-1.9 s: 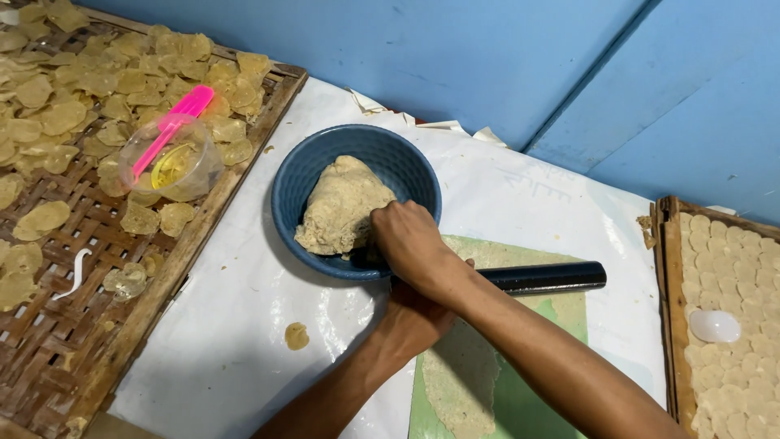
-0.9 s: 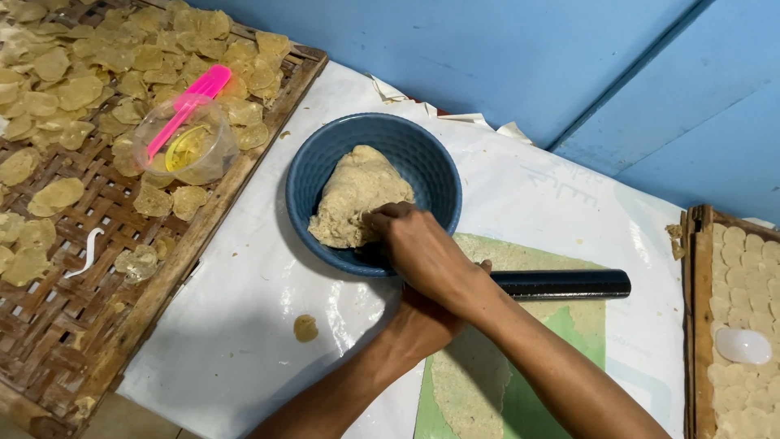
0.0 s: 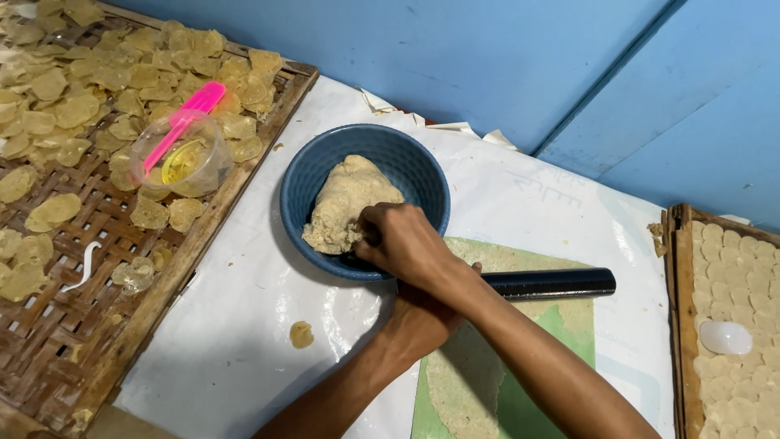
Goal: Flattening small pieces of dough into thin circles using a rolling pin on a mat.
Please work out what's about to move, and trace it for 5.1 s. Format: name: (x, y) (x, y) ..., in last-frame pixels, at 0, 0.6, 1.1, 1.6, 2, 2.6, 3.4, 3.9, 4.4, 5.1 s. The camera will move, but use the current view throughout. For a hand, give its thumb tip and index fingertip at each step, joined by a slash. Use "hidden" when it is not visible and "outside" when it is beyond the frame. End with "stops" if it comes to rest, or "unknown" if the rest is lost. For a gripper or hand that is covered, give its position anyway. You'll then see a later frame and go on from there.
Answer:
black rolling pin: (507, 287) (494, 288) (518, 272) (517, 270) (515, 270) (513, 271) (513, 272) (530, 287) (558, 308) (553, 283)
small dough piece: hidden (610, 247) (581, 319) (583, 317) (581, 320) (580, 315) (579, 310) (585, 318) (600, 325) (625, 338)
left hand: (471, 291)/(469, 288) (477, 300)/(475, 269) (489, 295)/(474, 262) (487, 293)/(472, 261) (487, 293)/(472, 262) (486, 292)/(470, 261) (485, 293)/(471, 261) (496, 306)/(490, 270) (531, 322)/(538, 289) (550, 262)/(529, 224)
right hand: (358, 246)/(363, 233) (583, 265)/(588, 238) (568, 329)/(575, 317) (582, 343)/(571, 328) (577, 329)/(575, 329) (578, 326)/(569, 319) (571, 328)/(569, 309) (579, 342)/(565, 318) (601, 291)/(611, 266) (590, 240)/(605, 216)

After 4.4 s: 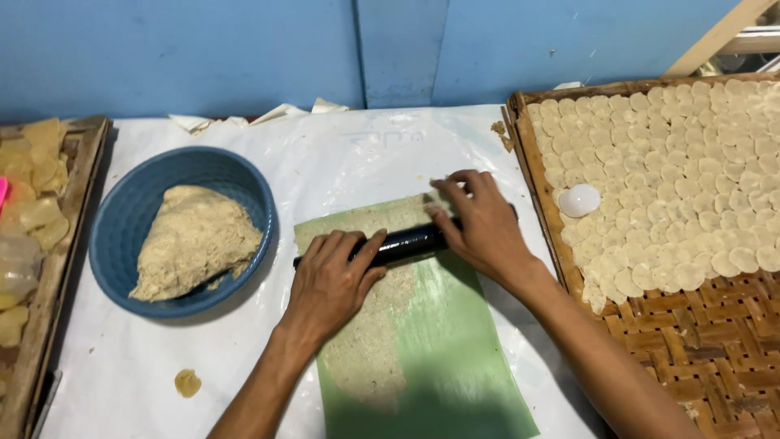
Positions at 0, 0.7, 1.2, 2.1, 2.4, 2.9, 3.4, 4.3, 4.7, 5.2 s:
black rolling pin: (405, 243) (399, 221) (398, 226) (391, 207) (397, 234) (402, 242) (403, 263) (405, 246) (402, 249) (414, 288)
left hand: (384, 266)/(381, 234) (380, 205)/(359, 176) (384, 210)/(359, 180) (370, 225)/(363, 192) (378, 264)/(372, 232) (378, 205)/(355, 181) (400, 274)/(371, 226) (390, 268)/(383, 230) (390, 228)/(364, 202) (416, 329)/(389, 277)
right hand: (436, 210)/(436, 184) (409, 169)/(424, 139) (413, 180)/(429, 144) (411, 160)/(428, 133) (428, 215)/(431, 177) (418, 182)/(429, 151) (435, 250)/(440, 204) (422, 192)/(440, 164) (419, 217)/(426, 174) (459, 318)/(460, 272)

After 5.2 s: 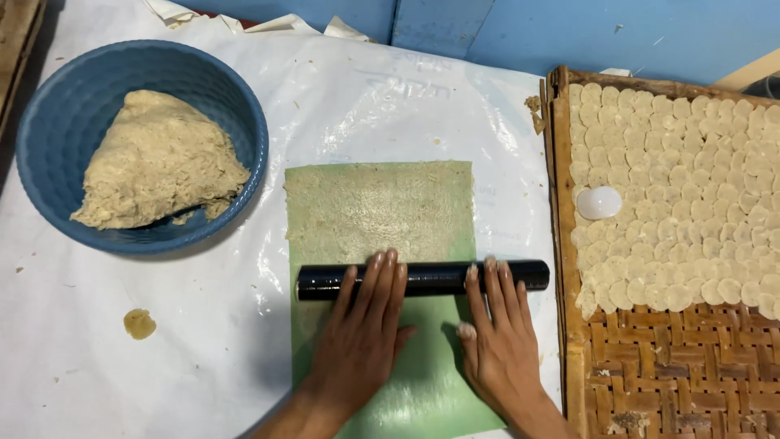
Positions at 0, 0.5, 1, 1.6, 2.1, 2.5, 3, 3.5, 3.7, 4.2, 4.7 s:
black rolling pin: (423, 279) (427, 317) (414, 230) (407, 235) (410, 237) (410, 237) (409, 238) (409, 237) (409, 238) (408, 238) (418, 244)
left hand: (418, 326)/(402, 265) (416, 327)/(412, 284) (404, 253)/(389, 217) (406, 270)/(415, 254) (393, 307)/(410, 255) (397, 309)/(413, 267) (392, 316)/(407, 261) (402, 292)/(412, 265) (405, 269)/(421, 257) (404, 269)/(418, 259) (385, 208)/(357, 171)
right hand: (463, 320)/(474, 271) (482, 271)/(482, 222) (409, 176)/(430, 143) (404, 188)/(423, 153) (406, 190)/(426, 155) (407, 191)/(428, 157) (406, 193)/(427, 159) (406, 193)/(428, 159) (406, 195)/(425, 161) (404, 194)/(425, 160) (417, 207)/(429, 170)

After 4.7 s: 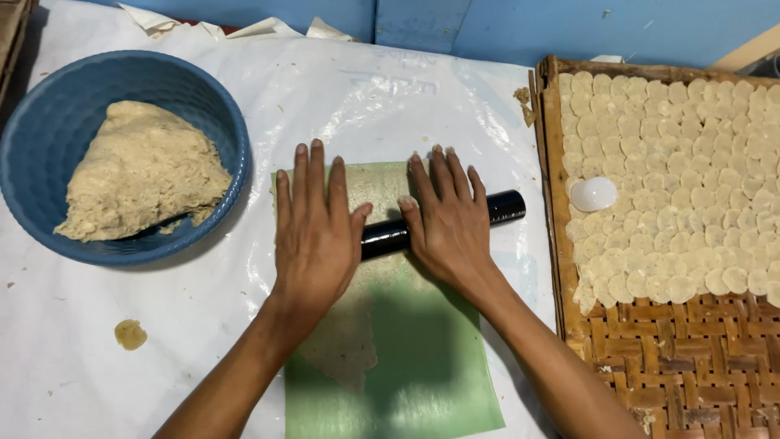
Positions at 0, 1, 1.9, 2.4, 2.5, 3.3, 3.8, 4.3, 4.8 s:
black rolling pin: (405, 233) (388, 214) (430, 302) (425, 294) (395, 253) (375, 235) (365, 226) (353, 215) (363, 181)
small dough piece: hidden hidden hidden hidden hidden hidden (113, 198) (334, 144) (414, 250)
large dough lump: (143, 172) (143, 172) (143, 172) (143, 172) (143, 172) (140, 160) (142, 163) (163, 173) (163, 173)
blue plastic bowl: (124, 157) (124, 157) (124, 157) (124, 157) (124, 157) (124, 157) (129, 152) (141, 156) (141, 156)
left hand: (368, 198)/(339, 163) (369, 233)/(354, 203) (414, 319)/(398, 287) (385, 316)/(377, 280) (347, 273)/(350, 239) (324, 243)/(315, 229) (326, 257)/(320, 241) (327, 253)/(305, 208) (328, 241)/(299, 206)
right hand: (402, 196)/(413, 159) (399, 160)/(417, 113) (477, 342)/(494, 298) (445, 287)/(435, 225) (401, 241)/(396, 202) (116, 218)/(103, 216) (110, 222)/(123, 198) (321, 160)/(326, 125) (419, 257)/(420, 238)

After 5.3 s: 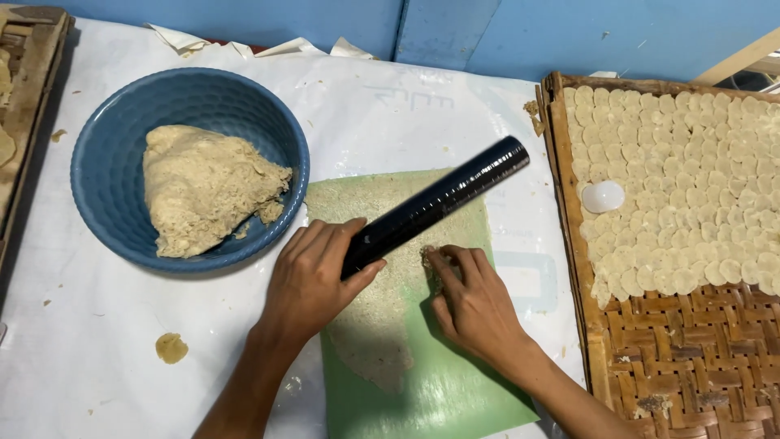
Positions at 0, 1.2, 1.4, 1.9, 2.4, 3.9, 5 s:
black rolling pin: (417, 213) (418, 231) (421, 249) (416, 226) (423, 247) (414, 229) (435, 280)
green plastic mat: (412, 299) (412, 299) (412, 299) (412, 299) (412, 299) (387, 268) (392, 260)
left hand: (375, 258)/(361, 224) (403, 239)/(383, 195) (412, 286)/(392, 225) (408, 210)/(368, 167) (401, 197)/(369, 153) (390, 247)/(388, 201) (433, 298)/(392, 242)
right hand: (439, 290)/(428, 257) (428, 180)/(442, 142) (434, 221)/(449, 168) (427, 165)/(452, 126) (443, 166)/(472, 128) (418, 403)/(424, 313) (452, 264)/(460, 213)

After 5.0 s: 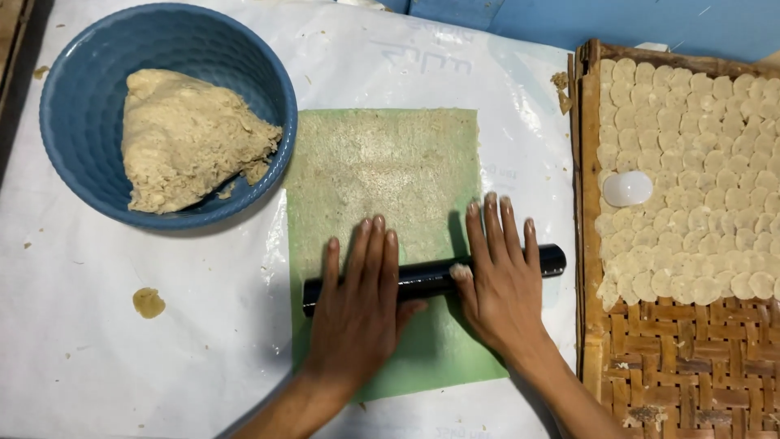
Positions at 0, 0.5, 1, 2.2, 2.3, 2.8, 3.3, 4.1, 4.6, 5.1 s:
black rolling pin: (434, 278) (448, 329) (451, 312) (370, 222) (371, 221) (366, 219) (397, 240) (431, 279) (425, 288) (415, 240)
small dough piece: (438, 272) (438, 272) (438, 272) (432, 294) (422, 276) (404, 259) (424, 268) hidden hidden (432, 288)
left hand: (429, 298)/(390, 232) (436, 407)/(426, 358) (402, 356)/(387, 298) (331, 327)/(310, 282) (332, 326)/(311, 279) (328, 327)/(302, 279) (373, 294)/(351, 249) (426, 361)/(407, 290) (392, 316)/(393, 275) (400, 241)/(356, 183)
right hand: (455, 262)/(473, 206) (493, 402)/(508, 345) (510, 358)/(520, 321) (440, 292)/(433, 284) (426, 274)/(424, 268) (426, 262)/(419, 249) (458, 265)/(447, 244) (451, 281)/(462, 221) (472, 260)/(478, 193) (409, 206)/(426, 146)

